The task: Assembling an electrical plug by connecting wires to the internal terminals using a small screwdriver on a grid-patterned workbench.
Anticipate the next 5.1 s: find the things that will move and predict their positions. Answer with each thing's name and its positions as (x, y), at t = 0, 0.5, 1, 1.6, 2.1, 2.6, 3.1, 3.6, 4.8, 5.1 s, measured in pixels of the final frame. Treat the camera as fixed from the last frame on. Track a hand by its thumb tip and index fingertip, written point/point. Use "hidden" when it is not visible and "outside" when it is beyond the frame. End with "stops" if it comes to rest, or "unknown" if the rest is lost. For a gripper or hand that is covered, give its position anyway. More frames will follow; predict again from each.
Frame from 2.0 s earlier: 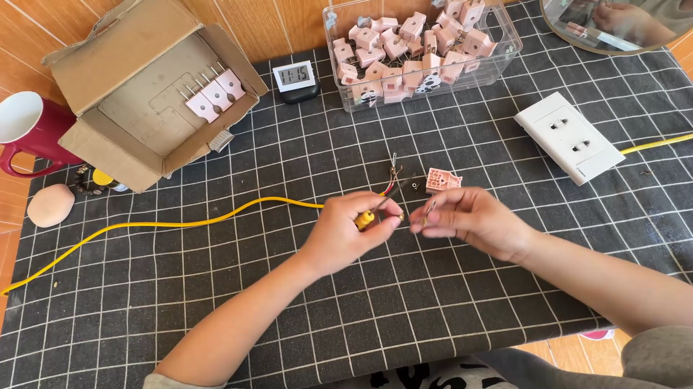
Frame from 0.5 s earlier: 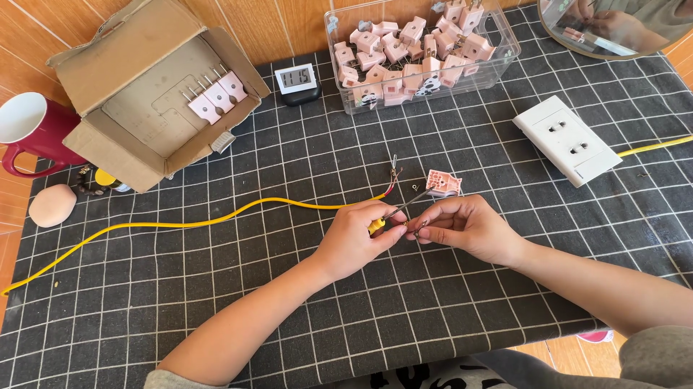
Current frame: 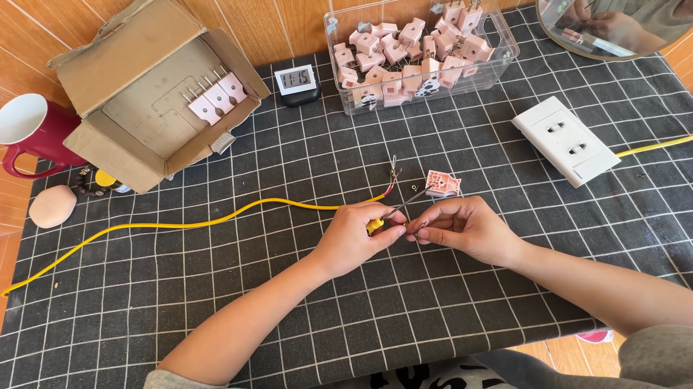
yellow-handled screwdriver: (381, 220) (384, 221) (388, 228) (388, 231) (391, 235) (379, 220) (397, 238) (393, 236) (343, 183) (340, 169)
metal plug prong: (418, 230) (419, 229) (417, 229) (419, 226) (420, 226) (424, 221) (422, 225) (422, 222) (444, 190) (449, 182)
left hand: (398, 231)/(403, 222) (401, 233)/(405, 223) (409, 238)/(409, 227) (413, 235)/(415, 225) (413, 232)/(418, 225) (404, 223)/(404, 214) (409, 236)/(414, 229) (414, 235)/(418, 227) (359, 182)/(368, 154) (338, 199)/(345, 163)
right hand: (420, 238)/(413, 231) (419, 237)/(413, 230) (419, 238)/(413, 231) (423, 225)/(420, 218) (422, 234)/(420, 222) (422, 225)/(418, 220) (422, 232)/(421, 223) (422, 232)/(421, 222) (447, 196)/(447, 189) (452, 184)/(450, 175)

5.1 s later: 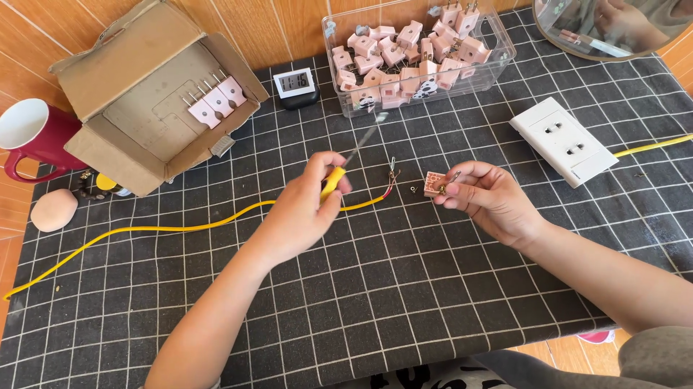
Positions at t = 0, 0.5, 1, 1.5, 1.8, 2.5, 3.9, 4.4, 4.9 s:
yellow-handled screwdriver: (339, 172) (363, 202) (364, 202) (366, 201) (366, 202) (361, 202) (363, 201) (333, 177) (332, 177)
yellow cable with stripped wires: (213, 225) (213, 225) (213, 225) (213, 225) (213, 225) (213, 225) (213, 225) (213, 225) (222, 242)
left hand: (337, 202)/(344, 166) (359, 198)/(370, 195) (359, 191)/(366, 204) (360, 190)/(366, 203) (360, 191)/(365, 201) (353, 189)/(356, 204) (367, 206)/(374, 188) (334, 185)/(335, 175) (382, 216)/(380, 209)
right hand: (450, 186)/(449, 178) (446, 193)/(443, 184) (442, 200)/(441, 189) (443, 199)/(442, 191) (443, 198)/(443, 192) (443, 201)/(442, 194) (442, 200)/(442, 194) (447, 184)/(446, 180) (450, 181)/(445, 178)

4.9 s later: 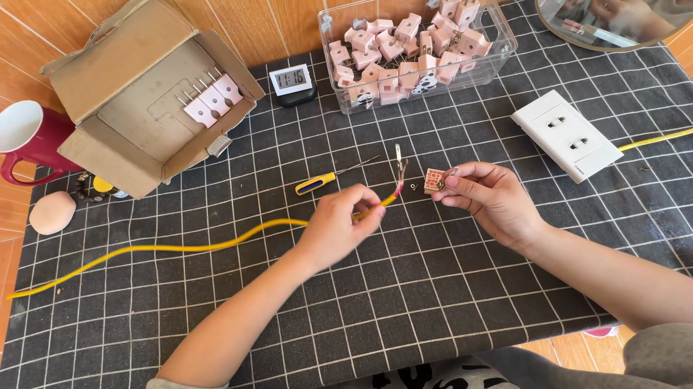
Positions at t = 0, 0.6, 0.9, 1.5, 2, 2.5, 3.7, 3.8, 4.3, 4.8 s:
yellow-handled screwdriver: (330, 176) (330, 176) (330, 176) (330, 176) (328, 174) (367, 206) (374, 209) stops
yellow cable with stripped wires: (217, 246) (228, 262) (227, 263) (226, 254) (218, 257) stops
metal plug prong: (445, 179) (438, 191) (438, 191) (439, 201) (439, 194) (438, 193) (435, 196) stops
left hand: (381, 215)/(379, 208) (403, 239)/(402, 234) (400, 237)/(399, 232) (391, 233)/(394, 227) (317, 187)/(327, 170) (364, 203)/(368, 203) (366, 219)/(376, 214) (373, 222)/(376, 210) (366, 217)/(369, 208) (371, 216)/(374, 209)
right hand: (450, 179)/(445, 175) (441, 193)/(440, 187) (439, 195)/(438, 189) (439, 202)/(433, 201) (443, 194)/(436, 191) (441, 195)/(435, 193) (439, 201)/(435, 198) stops

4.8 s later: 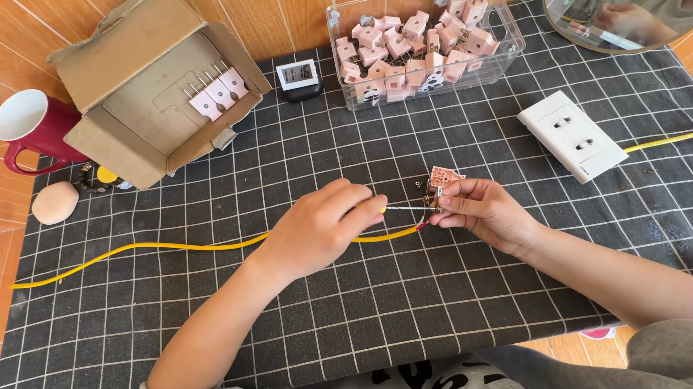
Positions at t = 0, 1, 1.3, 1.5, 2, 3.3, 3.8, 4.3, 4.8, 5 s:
yellow-handled screwdriver: (382, 209) (344, 177) (344, 177) (344, 177) (344, 177) (344, 177) (344, 177) (345, 177) (365, 191) (368, 200)
metal plug prong: (439, 199) (449, 189) (445, 189) (446, 188) (446, 186) (442, 191) (442, 190) (443, 187) (441, 190) (442, 193)
left hand: (378, 212)/(381, 206) (404, 229)/(412, 223) (403, 227)/(413, 219) (402, 227)/(412, 218) (403, 230)/(415, 221) (404, 232)/(413, 222) (402, 229)/(412, 219) (335, 190)/(343, 167) (362, 188)/(369, 182) (364, 196)/(371, 196)
right hand: (444, 199)/(440, 198) (452, 190)/(447, 187) (447, 193)/(442, 187) (448, 192)/(443, 186) (445, 189)/(442, 181) (443, 191)/(436, 192) (444, 190)/(436, 192) (446, 185)/(440, 185) (445, 194)/(436, 191) (445, 199)/(438, 195)

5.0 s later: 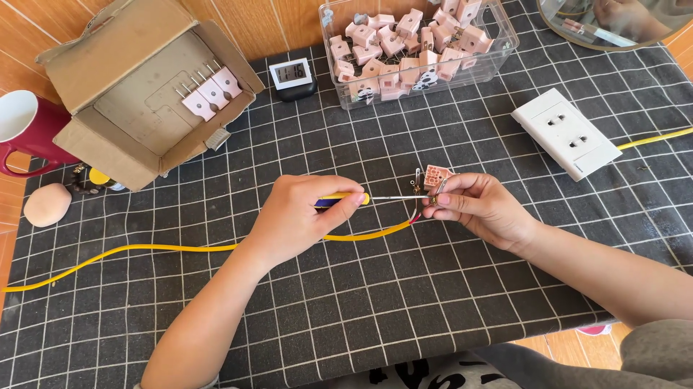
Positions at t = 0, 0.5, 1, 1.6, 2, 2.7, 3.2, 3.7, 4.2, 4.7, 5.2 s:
yellow-handled screwdriver: (363, 199) (363, 206) (371, 207) (341, 179) stops
yellow cable with stripped wires: (220, 249) (221, 247) (220, 247) (223, 249) (221, 249) (223, 250) (229, 253) stops
metal plug prong: (437, 191) (437, 197) (436, 190) (446, 182) (422, 168) (429, 173) (446, 185) (444, 187) (447, 189) (446, 186) (438, 196)
pink ribbed plug housing half: (436, 175) (436, 175) (436, 175) (436, 175) (439, 178) (441, 195) (441, 195) (436, 199) (437, 200) (436, 200) (430, 208)
left hand: (358, 194)/(366, 194) (358, 201)/(364, 204) (370, 216)/(381, 216) (399, 221)/(401, 223) (398, 217)/(402, 219) (400, 222)/(412, 210) (404, 230)/(412, 228) (403, 228)/(416, 221) (399, 232)/(415, 224) (402, 233)/(418, 226) (416, 210)/(421, 192)
right hand: (441, 197)/(434, 193) (438, 204)/(433, 200) (440, 198)/(437, 195) (446, 186)/(439, 178) (438, 184)/(439, 161) (434, 203)/(423, 182) (428, 203)/(422, 189) (430, 211)/(415, 183) (431, 198)/(414, 188) (431, 196)/(411, 186) (423, 204)/(410, 201)

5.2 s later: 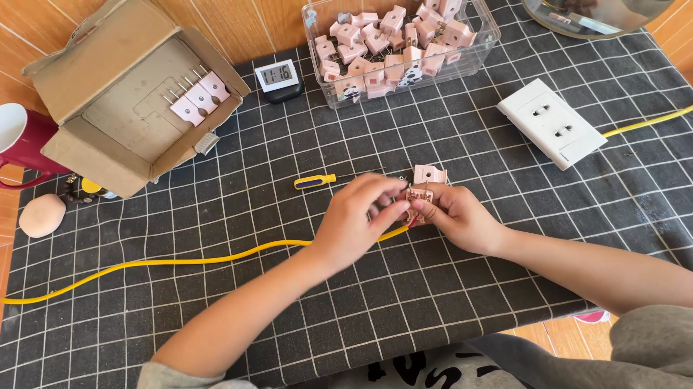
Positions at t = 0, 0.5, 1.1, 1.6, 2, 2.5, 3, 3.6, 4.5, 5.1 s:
yellow cable with stripped wires: (221, 259) (223, 257) (223, 250) (224, 251) (227, 241) (234, 260) (230, 244) (233, 253) stops
metal plug prong: (427, 190) (430, 188) (425, 202) (436, 183) (448, 167) (450, 163) (437, 169) (439, 171) (436, 180) hidden
pink ribbed plug housing half: (419, 203) (421, 202) (417, 213) (425, 197) (432, 179) (433, 175) (426, 184) (428, 186) (430, 196) (429, 203)
smooth pink plug cover: (430, 175) (430, 175) (430, 175) (385, 165) (360, 185) (360, 185) (360, 185) (360, 185) (415, 194) (421, 199)
left hand: (404, 206)/(407, 188) (417, 184)/(420, 170) (403, 207)/(430, 177) (371, 177)/(378, 164) (387, 220)/(388, 205) (395, 222)/(422, 201) (378, 226)/(412, 206) (397, 225)/(419, 213) (404, 212)/(415, 188) (415, 216)/(425, 199)
right hand: (412, 199)/(400, 197) (406, 196)/(395, 201) (409, 216)/(396, 217) (420, 191)/(402, 190) (435, 168)/(415, 165) (437, 164)/(416, 163) (427, 171)/(405, 178) (424, 177)/(410, 181) (423, 187)/(410, 183) (428, 197)/(414, 189)

